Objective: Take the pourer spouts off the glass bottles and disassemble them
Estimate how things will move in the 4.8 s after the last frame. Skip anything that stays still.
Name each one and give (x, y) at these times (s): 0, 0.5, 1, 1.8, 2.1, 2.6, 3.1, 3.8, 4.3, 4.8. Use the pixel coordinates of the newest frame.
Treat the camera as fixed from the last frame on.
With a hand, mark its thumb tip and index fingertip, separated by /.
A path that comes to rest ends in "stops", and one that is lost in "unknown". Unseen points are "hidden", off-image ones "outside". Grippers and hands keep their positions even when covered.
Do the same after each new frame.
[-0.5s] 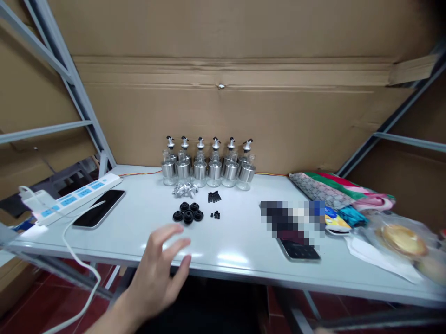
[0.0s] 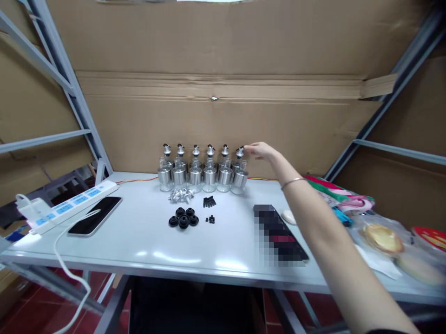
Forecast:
glass bottle with steel sleeve: (238, 168) (243, 156) (228, 208) (201, 235) (207, 236) (218, 238) (237, 200) (239, 182) stops
steel pourer spout: (240, 152) (250, 137) (235, 181) (204, 215) (210, 216) (221, 207) (237, 185) (238, 171) (239, 168) (202, 187)
black plastic spout lever: (241, 148) (251, 132) (234, 175) (204, 206) (208, 208) (220, 201) (233, 179) (235, 166) (237, 162) (199, 180)
black rubber stopper: (239, 157) (248, 142) (234, 189) hidden hidden hidden hidden hidden hidden hidden
right hand: (250, 141)/(249, 152) (256, 127)/(253, 131) (248, 156)/(243, 161) (201, 217)/(202, 202) (207, 216)/(208, 201) (217, 206)/(218, 200) (231, 187)/(235, 180) (237, 172)/(237, 167) (238, 166)/(238, 163) (202, 184)/(203, 179)

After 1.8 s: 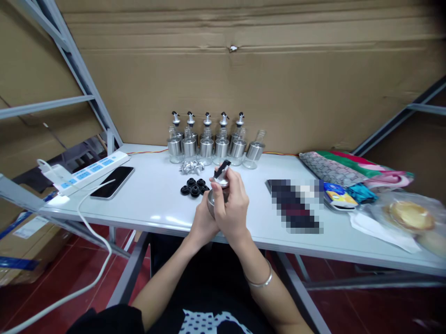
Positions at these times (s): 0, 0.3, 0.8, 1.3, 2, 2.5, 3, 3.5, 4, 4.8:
glass bottle with steel sleeve: (215, 199) (219, 203) (230, 205) (251, 171) (252, 153) (252, 154) (256, 153) stops
steel pourer spout: (222, 178) (229, 179) (243, 169) (256, 151) (255, 139) (257, 134) (217, 153) (214, 163) (216, 168) (203, 155)
black plastic spout lever: (222, 168) (227, 169) (243, 159) (253, 145) (253, 133) (257, 128) (214, 144) (216, 157) (219, 162) (232, 160)
right hand: (215, 183)/(216, 169) (221, 182)/(223, 168) (234, 172)/(234, 167) (245, 157)/(250, 149) (252, 142)/(252, 138) (254, 135)/(254, 132) (215, 152)/(216, 147) (213, 162)/(216, 160) (213, 163)/(220, 164) (234, 162)/(228, 161)

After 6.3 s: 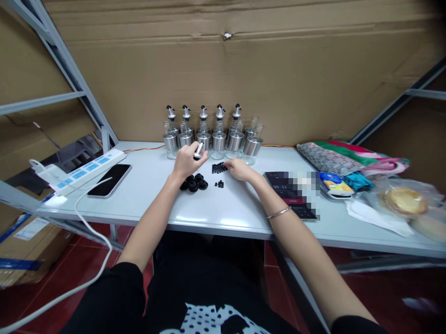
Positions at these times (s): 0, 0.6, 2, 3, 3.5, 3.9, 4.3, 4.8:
steel pourer spout: (199, 150) (208, 163) (207, 155) (206, 157) (209, 154) (217, 154) (223, 157) (222, 158)
small black spout cap: (202, 143) (213, 158) (225, 161) (222, 181) stops
left hand: (205, 153)/(199, 156) (216, 163)/(207, 170) (207, 155)/(212, 155) (208, 156)/(213, 156) (211, 149)/(219, 144) (218, 156)/(219, 145) (221, 160)/(222, 158) (219, 162)/(221, 157)
right hand: (228, 167)/(222, 169) (214, 156)/(213, 160) (226, 159)/(226, 165) (220, 175)/(223, 181) (212, 158)/(209, 156) (219, 147)/(219, 156) (225, 147)/(224, 163) (225, 148)/(227, 163)

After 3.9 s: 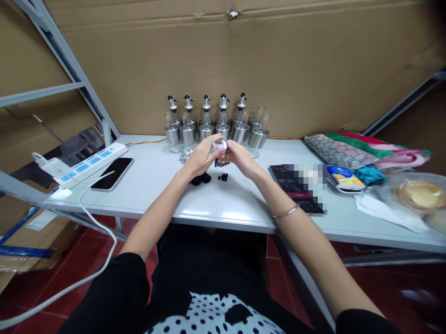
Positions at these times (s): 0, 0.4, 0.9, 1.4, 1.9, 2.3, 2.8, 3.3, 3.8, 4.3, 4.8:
steel pourer spout: (220, 147) (226, 150) (226, 151) (224, 150) (219, 146) (214, 148) (214, 147) (217, 149) (208, 147) (210, 148) (213, 149)
left hand: (221, 148)/(223, 137) (225, 152)/(225, 150) (223, 155)/(225, 150) (225, 158)/(225, 144) (226, 156)/(223, 144) (222, 155)/(221, 144) (220, 154)/(221, 142) (224, 158)/(222, 145) (219, 156)/(216, 143) stops
right hand: (223, 139)/(222, 149) (229, 139)/(228, 156) (229, 140)/(231, 155) (227, 137)/(231, 162) (224, 138)/(225, 155) (216, 148)/(221, 148) (217, 150)/(221, 146) (220, 146)/(222, 150) (215, 150)/(216, 148) (219, 153)/(216, 151) (219, 153)/(218, 146)

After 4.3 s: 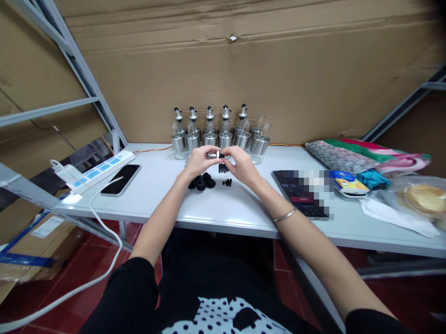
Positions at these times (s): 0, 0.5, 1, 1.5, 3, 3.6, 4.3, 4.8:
left hand: (224, 161)/(221, 152) (224, 162)/(223, 150) (224, 163)/(223, 150) (223, 160)/(221, 148) (227, 162)/(226, 149) (226, 160)/(221, 148) (222, 150)/(221, 149) (225, 161)/(222, 149)
right hand: (223, 159)/(220, 157) (224, 159)/(222, 152) (221, 155)/(224, 155) (221, 155)/(223, 152) (226, 149)/(228, 156) (222, 153)/(227, 152) (226, 155)/(223, 137) (224, 155)/(223, 152)

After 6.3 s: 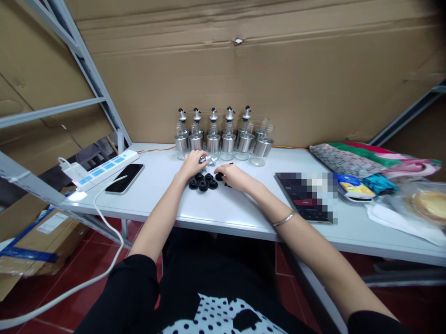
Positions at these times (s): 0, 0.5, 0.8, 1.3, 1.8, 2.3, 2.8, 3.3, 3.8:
black rubber stopper: (219, 176) (216, 178) (207, 174) stops
right hand: (224, 176)/(214, 175) (206, 181)/(202, 172) (205, 175)/(200, 172) (207, 176)/(201, 175) (209, 176)/(202, 173) (211, 174)/(202, 172) (211, 172)/(203, 172) (213, 174)/(201, 168) (212, 177)/(204, 176)

